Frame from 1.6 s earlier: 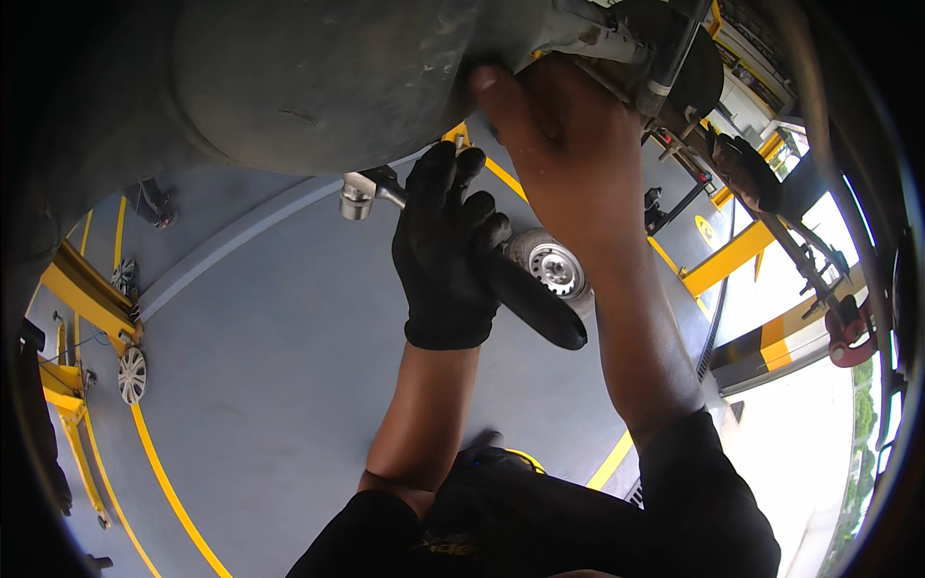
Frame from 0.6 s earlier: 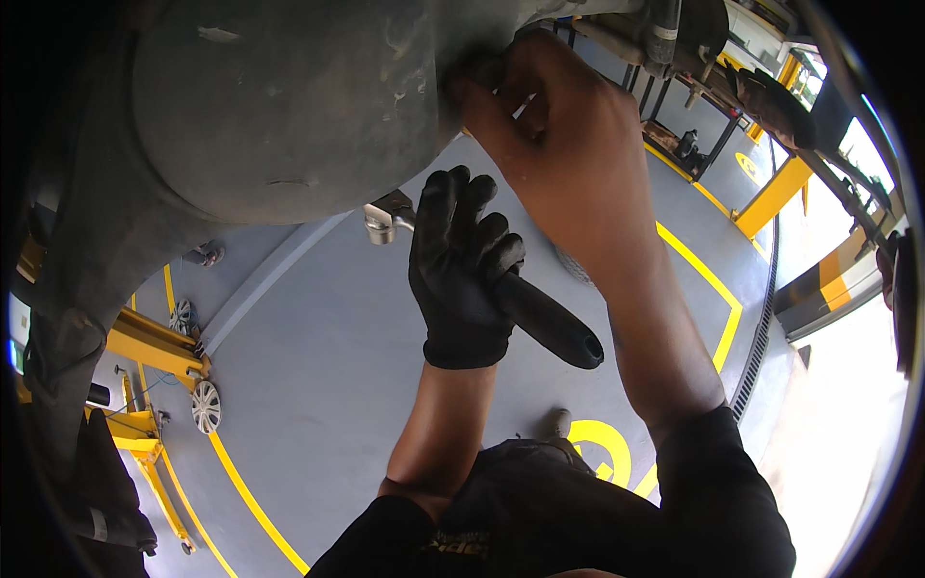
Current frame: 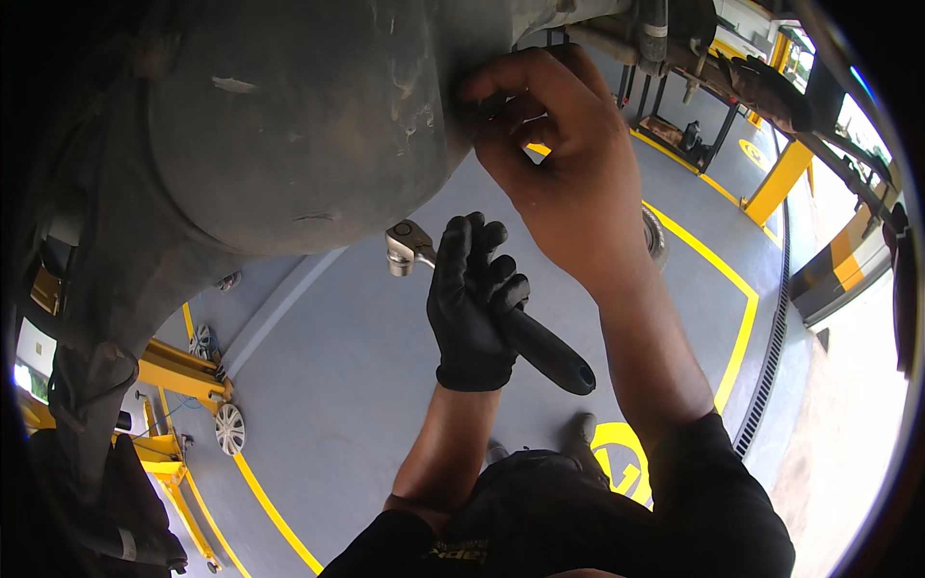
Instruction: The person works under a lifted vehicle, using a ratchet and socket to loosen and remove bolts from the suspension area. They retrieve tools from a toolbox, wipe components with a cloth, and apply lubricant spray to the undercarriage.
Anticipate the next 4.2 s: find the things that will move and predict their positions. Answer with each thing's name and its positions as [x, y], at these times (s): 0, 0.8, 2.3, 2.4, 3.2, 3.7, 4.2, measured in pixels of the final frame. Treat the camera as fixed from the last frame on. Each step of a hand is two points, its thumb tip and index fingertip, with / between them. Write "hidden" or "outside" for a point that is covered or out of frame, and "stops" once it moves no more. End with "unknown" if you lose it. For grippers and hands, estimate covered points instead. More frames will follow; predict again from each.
ratchet wrench with socket: [491, 306] [502, 333] [498, 403] [498, 403] [501, 377] [499, 349] [488, 366]
dark metal threaded plug: [484, 101] [491, 92] [449, 127] [451, 126] [480, 120] [495, 112] [496, 101]
left hand: [451, 226]/[475, 229] [478, 270]/[498, 266] [474, 346]/[504, 332] [475, 345]/[504, 332] [484, 314]/[502, 291] [487, 307]/[488, 264] [474, 324]/[482, 283]
right hand: [475, 121]/[487, 97] [510, 117]/[509, 75] [479, 152]/[483, 124] [478, 151]/[483, 124] [515, 138]/[529, 112] [525, 120]/[533, 91] [528, 116]/[549, 88]

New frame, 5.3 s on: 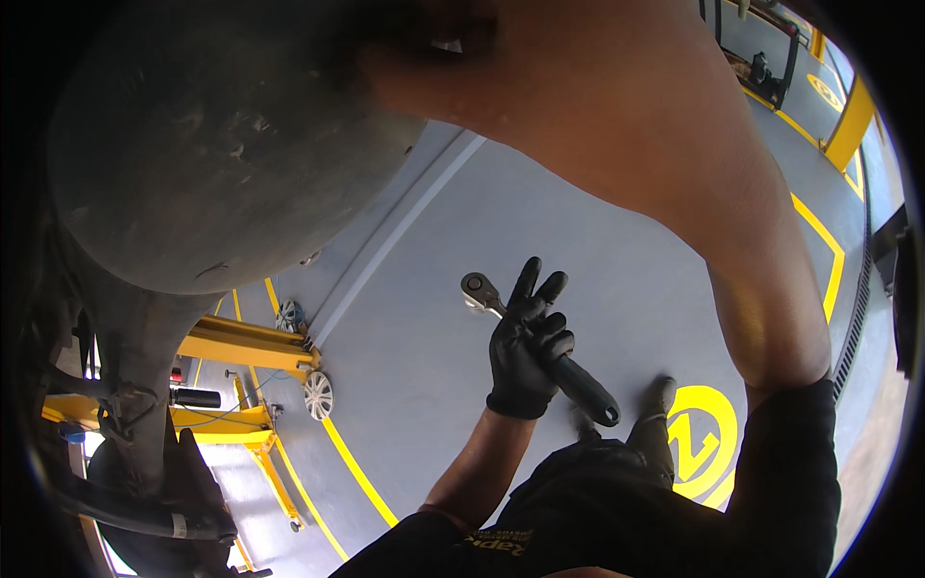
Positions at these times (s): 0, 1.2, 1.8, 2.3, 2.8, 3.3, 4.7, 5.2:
ratchet wrench with socket: [538, 350] [527, 274] [533, 282] [533, 278] [534, 298] [534, 328] [519, 305] [526, 307]
dark metal threaded plug: [397, 32] [377, 45] [418, 39] [425, 28] hidden hidden [468, 23] [435, 30]
left hand: [537, 305]/[533, 265] [482, 200]/[450, 98] [489, 210]/[460, 95] [491, 211]/[462, 110] [502, 237]/[497, 172] [507, 259]/[508, 241] [513, 241]/[515, 223] [507, 243]/[516, 216]
right hand: [459, 31]/outside [395, 44]/outside [461, 35]/outside [464, 31]/outside [424, 29]/[456, 14] [452, 22]/[465, 1] [480, 16]/outside [451, 8]/[488, 21]

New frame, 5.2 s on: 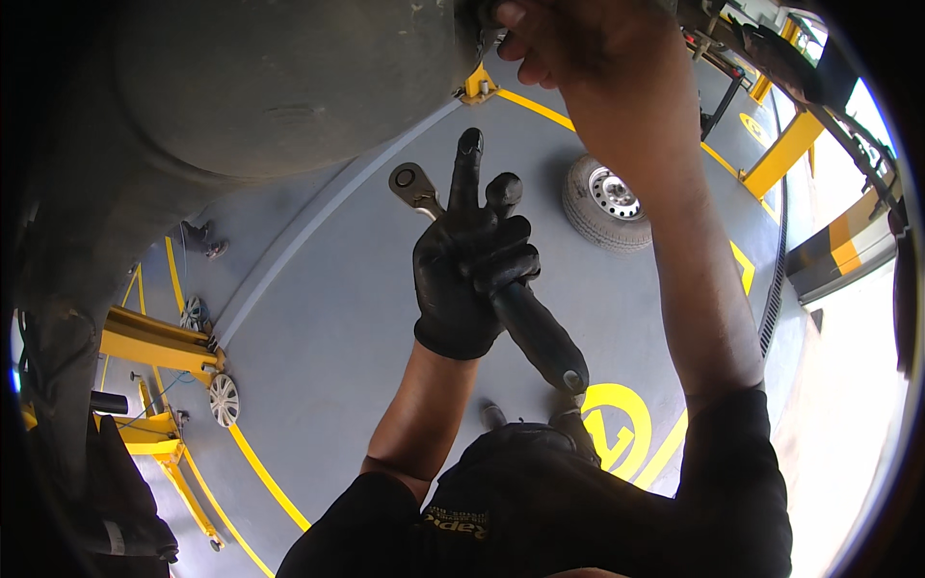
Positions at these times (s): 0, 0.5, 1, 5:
ratchet wrench with socket: [491, 277] [493, 272] [492, 265] [477, 360]
left hand: [477, 216]/[489, 193] [486, 213]/[493, 200] [488, 205]/[495, 190] [482, 322]/[482, 277]
right hand: [512, 3]/[532, 23] [501, 5]/outside [505, 30]/outside unknown

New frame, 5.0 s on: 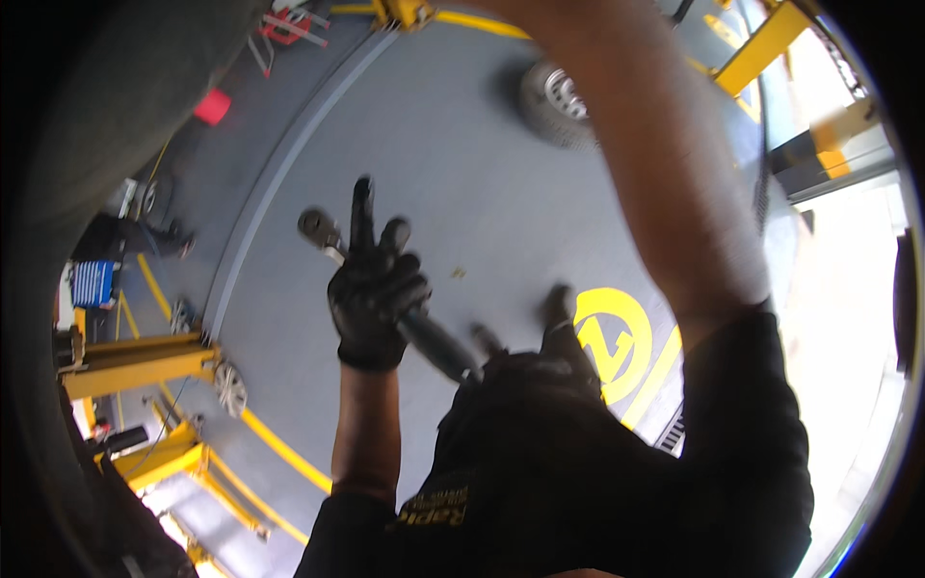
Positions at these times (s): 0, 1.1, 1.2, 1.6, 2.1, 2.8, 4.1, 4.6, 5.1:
ratchet wrench with socket: [390, 299] [413, 273] [419, 266] [440, 264] [452, 268] [489, 261] [452, 401] [448, 416] [437, 389]
dirty beige rag: hidden hidden hidden hidden hidden [446, 172] [452, 252] [445, 269] [452, 290]
loose black work glove: hidden hidden hidden hidden hidden [422, 182] [450, 388] [448, 406] [436, 376]
left hand: [384, 256]/[379, 203] [410, 235]/[402, 165] [420, 234]/[410, 164] [431, 232]/[422, 156] [450, 240]/[438, 164] [513, 244]/[526, 250] [444, 397]/[446, 389] [449, 411]/[443, 411] [432, 382]/[429, 377]

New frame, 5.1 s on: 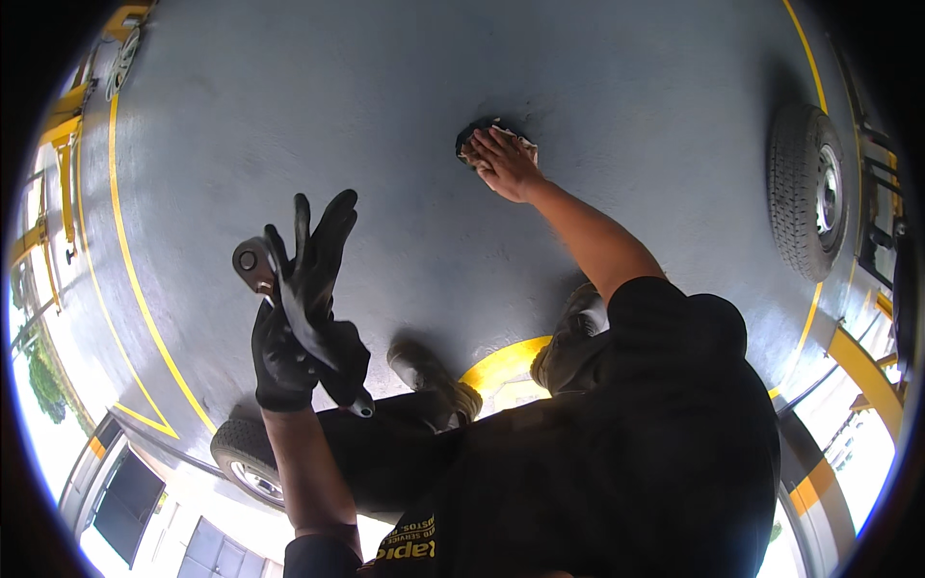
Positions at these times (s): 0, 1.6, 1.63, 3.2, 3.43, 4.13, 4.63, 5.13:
ratchet wrench with socket: [298, 332] [294, 366] [293, 362] [363, 233] [375, 224] hidden hidden hidden
dirty beige rag: [496, 147] [520, 136] [520, 136] [639, 229] [795, 348] hidden hidden hidden
loose black work glove: [318, 296] [310, 330] [312, 327] [378, 214] [418, 229] hidden hidden hidden
left hand: [296, 309]/[304, 285] [304, 353]/[300, 325] [304, 352]/[302, 324] [358, 188]/[380, 184] [400, 174]/[412, 174] unknown
right hand: [478, 160]/[479, 146] [499, 128]/[511, 107] [496, 136]/[505, 113] [625, 103]/[614, 120] [811, 144]/[787, 226] unknown

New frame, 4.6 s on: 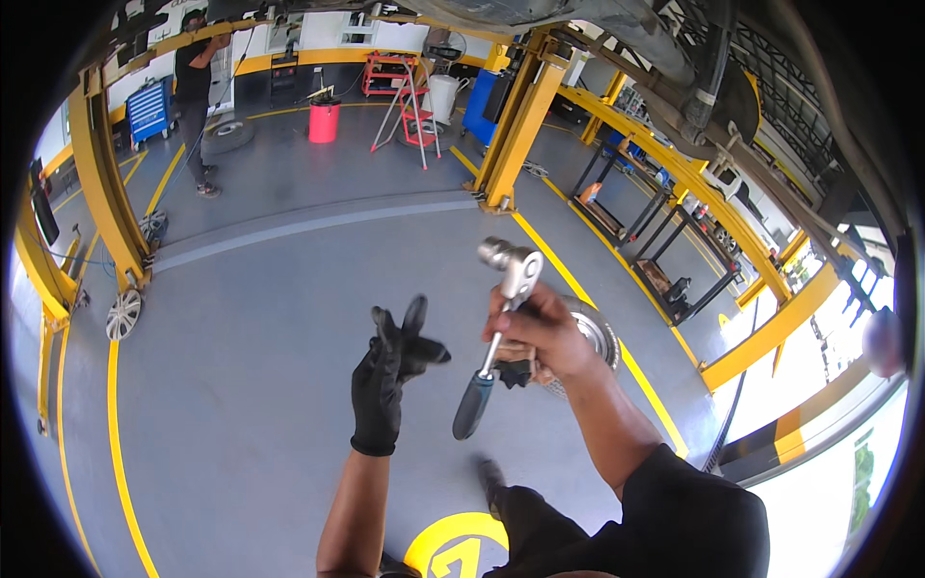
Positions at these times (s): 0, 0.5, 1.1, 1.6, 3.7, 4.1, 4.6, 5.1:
ratchet wrench with socket: [494, 341] [653, 61] [636, 31] [589, 48] hidden [590, 28] [610, 22] [614, 28]
dirty beige rag: [520, 364] [656, 97] [661, 61] [593, 107] [650, 98] [625, 107] [650, 95] [668, 117]
loose black work glove: [415, 340] [517, 312] [553, 293] [567, 203] hidden hidden [416, 342] hidden
left hand: [407, 344]/[417, 331] [506, 301]/[510, 279] [540, 253]/[553, 241] [563, 146]/[557, 145] [128, 355]/[51, 258] unknown
right hand: [497, 306]/[494, 293] [638, 51]/[633, 24] [642, 28]/outside [570, 41]/[559, 30] [604, 58]/[578, 17] [596, 65]/[566, 47] [637, 40]/[603, 27] [670, 78]/[610, 38]

